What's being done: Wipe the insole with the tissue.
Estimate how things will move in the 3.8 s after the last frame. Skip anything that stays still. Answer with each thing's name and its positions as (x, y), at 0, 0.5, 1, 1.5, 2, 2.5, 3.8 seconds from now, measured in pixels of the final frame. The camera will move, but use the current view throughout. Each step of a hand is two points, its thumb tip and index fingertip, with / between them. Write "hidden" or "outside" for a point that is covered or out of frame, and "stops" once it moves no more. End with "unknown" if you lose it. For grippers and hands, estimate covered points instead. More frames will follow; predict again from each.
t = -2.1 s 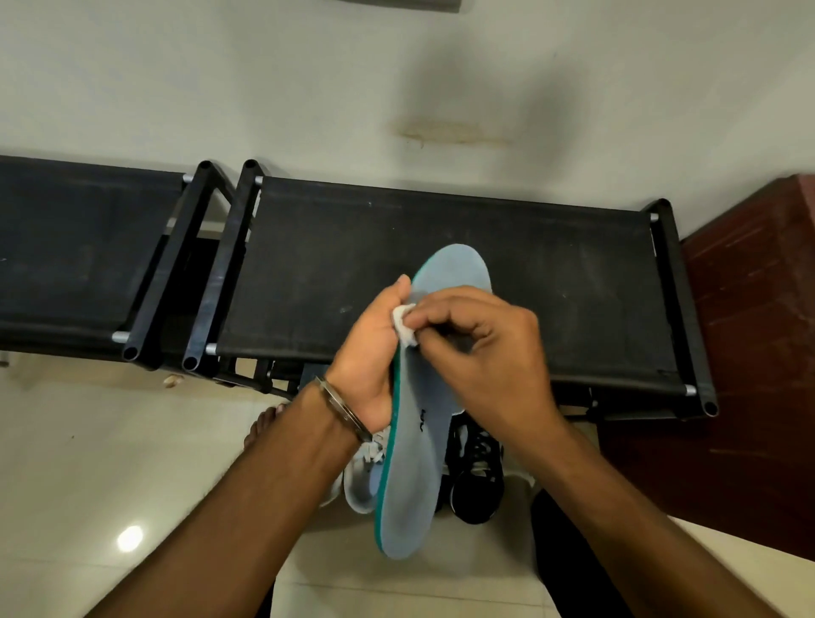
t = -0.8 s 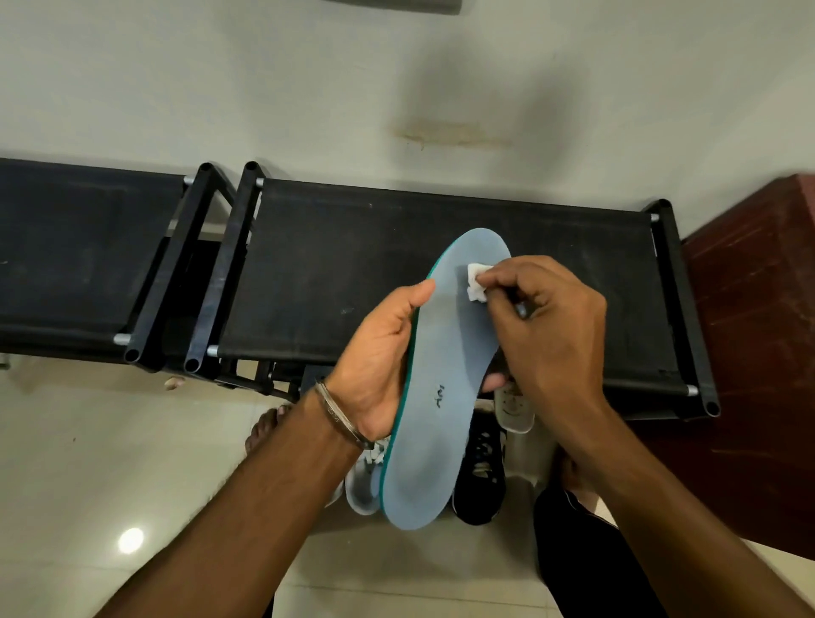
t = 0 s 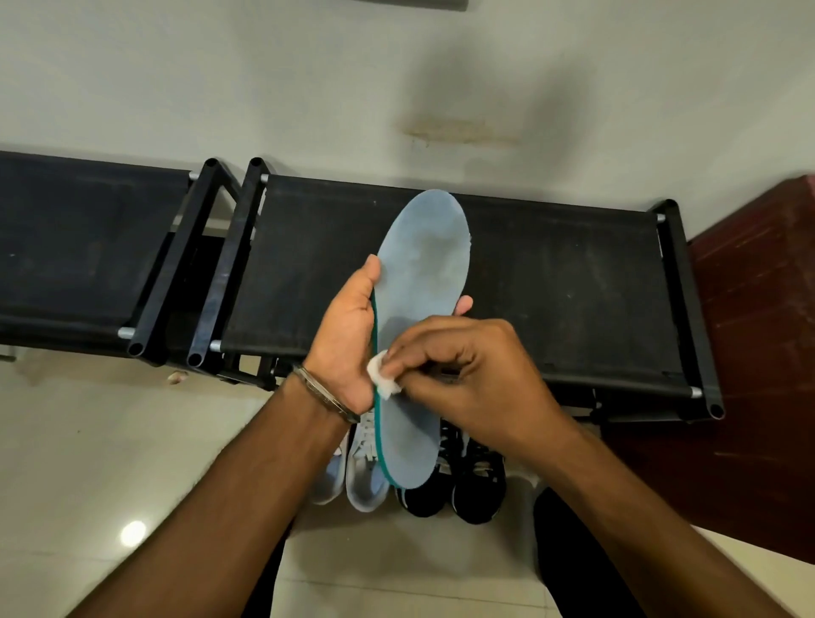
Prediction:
light blue insole with teal edge: (415, 325) (452, 344) (437, 320) (438, 317) (438, 313) (414, 311) (399, 478)
crumpled white tissue: (382, 373) (479, 288) (418, 332) (448, 311) (444, 316) (449, 359) (441, 594)
left hand: (388, 260)/(450, 269) (430, 279)/(487, 282) (409, 275)/(463, 278) (402, 272)/(460, 278) (394, 271)/(450, 277) (373, 268)/(413, 271) (361, 517)/(373, 489)
right hand: (410, 360)/(400, 351) (489, 296)/(480, 287) (441, 332)/(434, 322) (457, 318)/(452, 308) (448, 328)/(441, 320) (450, 363)/(438, 325) (442, 605)/(420, 534)

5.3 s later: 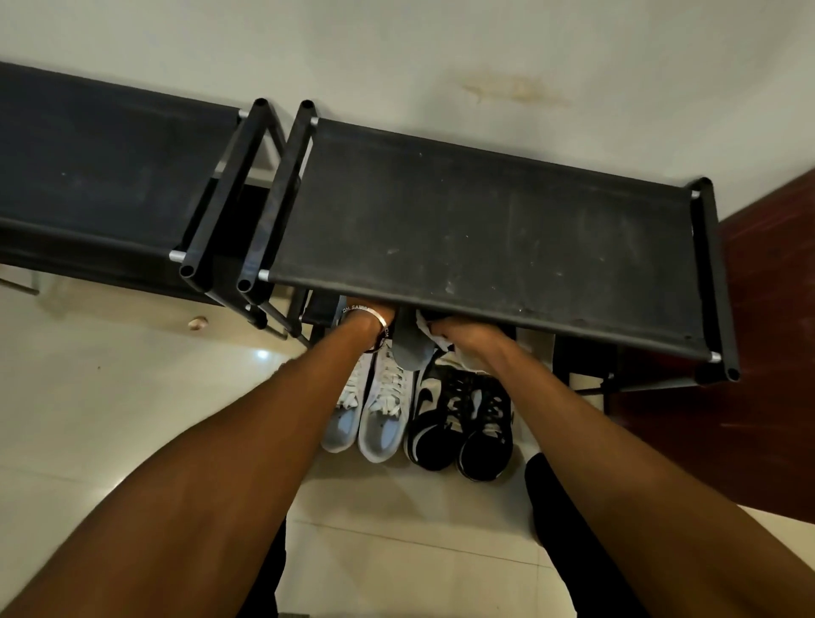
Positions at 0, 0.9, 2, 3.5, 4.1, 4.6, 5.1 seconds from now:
light blue insole with teal edge: (409, 339) (416, 345) (436, 349) (436, 349) (436, 349) hidden hidden
dirty grey insole with flag logo: hidden hidden (477, 341) (523, 406) (497, 241) (506, 234) (524, 256)
crumpled white tissue: (432, 331) (446, 346) (487, 346) (474, 376) (467, 256) (517, 220) (530, 225)
left hand: (406, 287)/(392, 280) (399, 312)/(400, 314) (459, 355)/(455, 343) (471, 462)/(483, 392) (461, 230)/(500, 253) (476, 214)/(527, 234) (492, 228)/(535, 256)
right hand: (436, 341)/(430, 334) (450, 350)/(444, 330) (498, 347)/(491, 340) (487, 374)/(479, 362) (475, 267)/(466, 249) (523, 237)/(518, 219) (537, 237)/(534, 220)

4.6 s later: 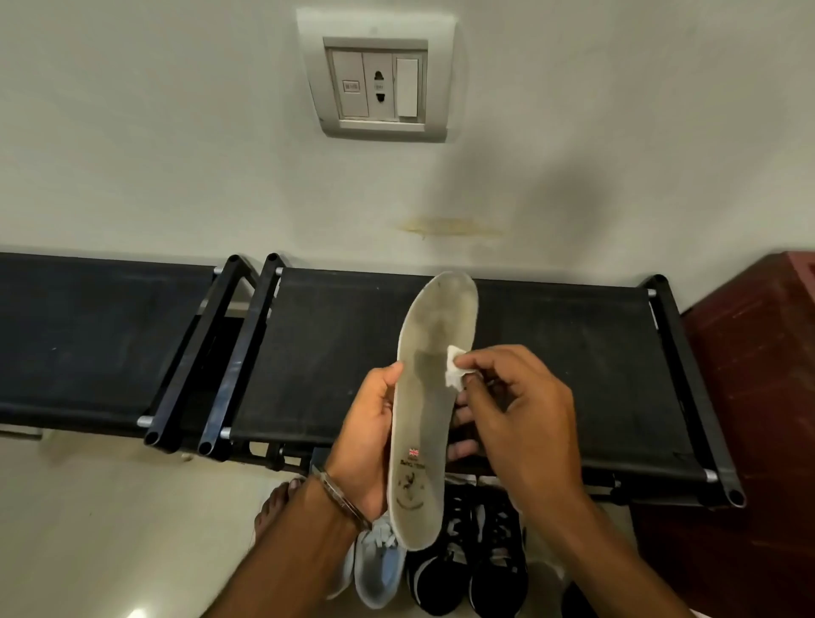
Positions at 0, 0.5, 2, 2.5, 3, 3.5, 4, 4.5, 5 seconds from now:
dirty grey insole with flag logo: (427, 408) (446, 428) (425, 485) (420, 488) (424, 484) (424, 490) (429, 494) (426, 496) (432, 500)
crumpled white tissue: (456, 367) (474, 365) (456, 351) (442, 365) (425, 377) (428, 377) (464, 360) (449, 373) (441, 380)
left hand: (414, 366)/(471, 376) (431, 378)/(484, 396) (434, 386)/(484, 400) (432, 387)/(483, 393) (413, 366)/(471, 380) (424, 370)/(478, 383) (431, 375)/(481, 392) (432, 374)/(485, 392) (437, 377)/(490, 393)
right hand: (465, 381)/(455, 368) (484, 374)/(476, 361) (465, 360)/(456, 344) (459, 368)/(453, 352) (433, 385)/(433, 360) (457, 376)/(446, 363) (478, 366)/(466, 355) (477, 372)/(464, 364) (463, 379)/(449, 372)

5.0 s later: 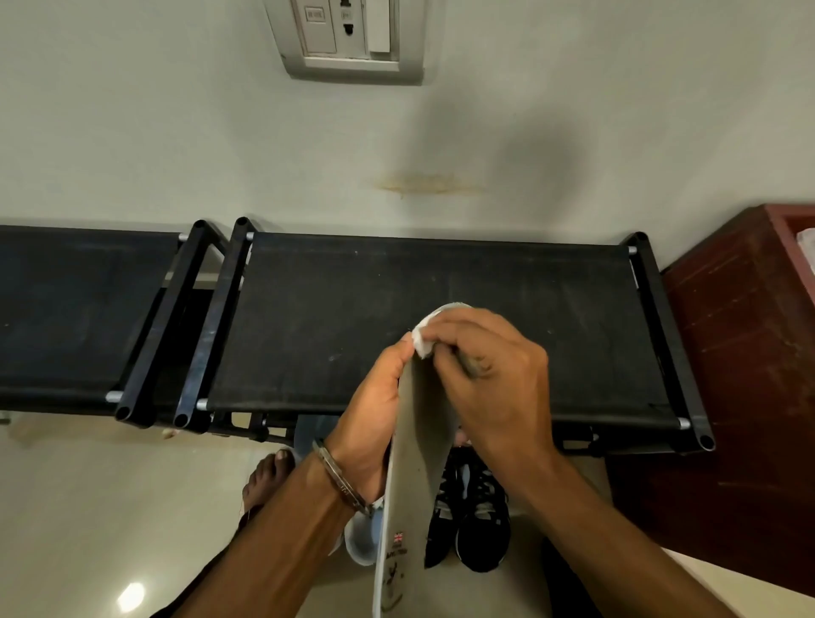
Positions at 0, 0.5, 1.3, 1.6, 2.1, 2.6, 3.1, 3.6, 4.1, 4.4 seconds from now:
crumpled white tissue: (423, 340) (450, 318) (420, 347) (414, 363) (423, 344) (442, 327) (450, 321) (421, 340) (437, 332) (414, 349)
left hand: (419, 336)/(473, 352) (408, 335)/(466, 347) (394, 327)/(460, 338) (388, 322)/(455, 338) (417, 332)/(475, 342) (422, 334)/(472, 348) (418, 333)/(473, 345) (409, 329)/(470, 339) (406, 326)/(471, 344) (397, 323)/(465, 336)
right hand: (446, 339)/(431, 331) (468, 323)/(457, 312) (449, 345)/(436, 339) (431, 363)/(419, 358) (457, 337)/(447, 328) (461, 332)/(450, 322) (476, 322)/(464, 313) (439, 343)/(430, 335) (460, 332)/(450, 326) (430, 355)/(419, 349)

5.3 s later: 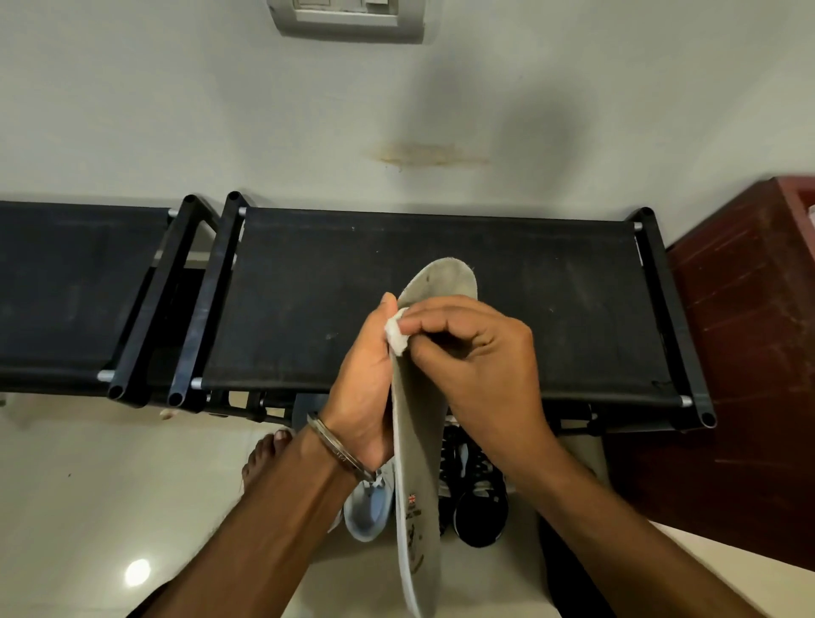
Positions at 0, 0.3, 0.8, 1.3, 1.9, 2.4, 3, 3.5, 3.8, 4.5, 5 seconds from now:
dirty grey insole with flag logo: (419, 428) (421, 430) (402, 419) (428, 428) (403, 416) (403, 418) (396, 422) (411, 423) (408, 418) (417, 425) (410, 423)
crumpled white tissue: (396, 333) (402, 328) (379, 358) (451, 311) (421, 334) (445, 315) (415, 348) (390, 330) (419, 319) (441, 305) (387, 343)
left hand: (396, 297)/(466, 312) (398, 295)/(466, 310) (372, 289)/(444, 307) (412, 304)/(461, 312) (381, 287)/(446, 307) (378, 287)/(447, 305) (376, 286)/(449, 311) (392, 287)/(454, 302) (386, 286)/(457, 303) (389, 293)/(458, 309) (382, 291)/(454, 311)
right hand: (426, 329)/(412, 319) (426, 329)/(413, 317) (396, 360)/(385, 349) (465, 316)/(454, 306) (436, 341)/(424, 334) (457, 323)/(447, 318) (428, 356)/(416, 351) (405, 326)/(397, 320) (423, 320)/(415, 316) (451, 310)/(444, 301) (408, 342)/(396, 334)

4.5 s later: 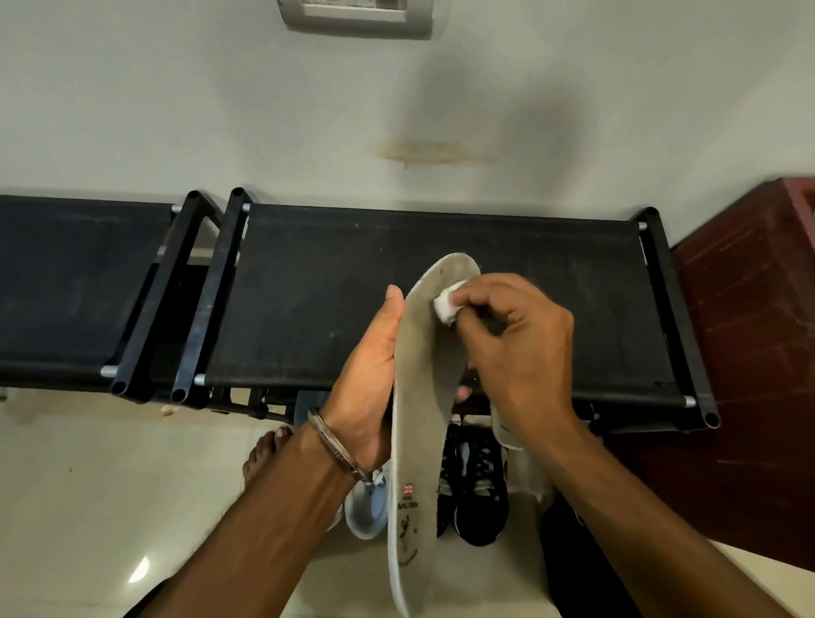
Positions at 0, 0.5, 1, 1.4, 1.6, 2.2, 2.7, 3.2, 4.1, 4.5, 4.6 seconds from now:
dirty grey insole with flag logo: (422, 423) (414, 422) (408, 413) (417, 411) (435, 391) (413, 378) (407, 373) (395, 374) (437, 405) (411, 381) (426, 384)
crumpled white tissue: (447, 303) (392, 341) (387, 346) (442, 309) (464, 296) (410, 328) (421, 331) (374, 365) (474, 288) (405, 332) (466, 297)
left hand: (394, 291)/(463, 308) (388, 289)/(459, 310) (377, 285)/(450, 306) (413, 303)/(464, 308) (411, 296)/(476, 316) (388, 287)/(459, 302) (381, 284)/(452, 299) (373, 282)/(442, 301) (432, 310)/(487, 333) (398, 292)/(460, 312) (410, 298)/(465, 314)
right hand: (457, 308)/(450, 300) (413, 340)/(402, 333) (404, 350)/(396, 339) (457, 318)/(447, 308) (478, 301)/(468, 294) (426, 334)/(417, 324) (443, 333)/(433, 323) (392, 367)/(379, 358) (476, 298)/(470, 285) (433, 328)/(424, 318) (476, 304)/(467, 294)

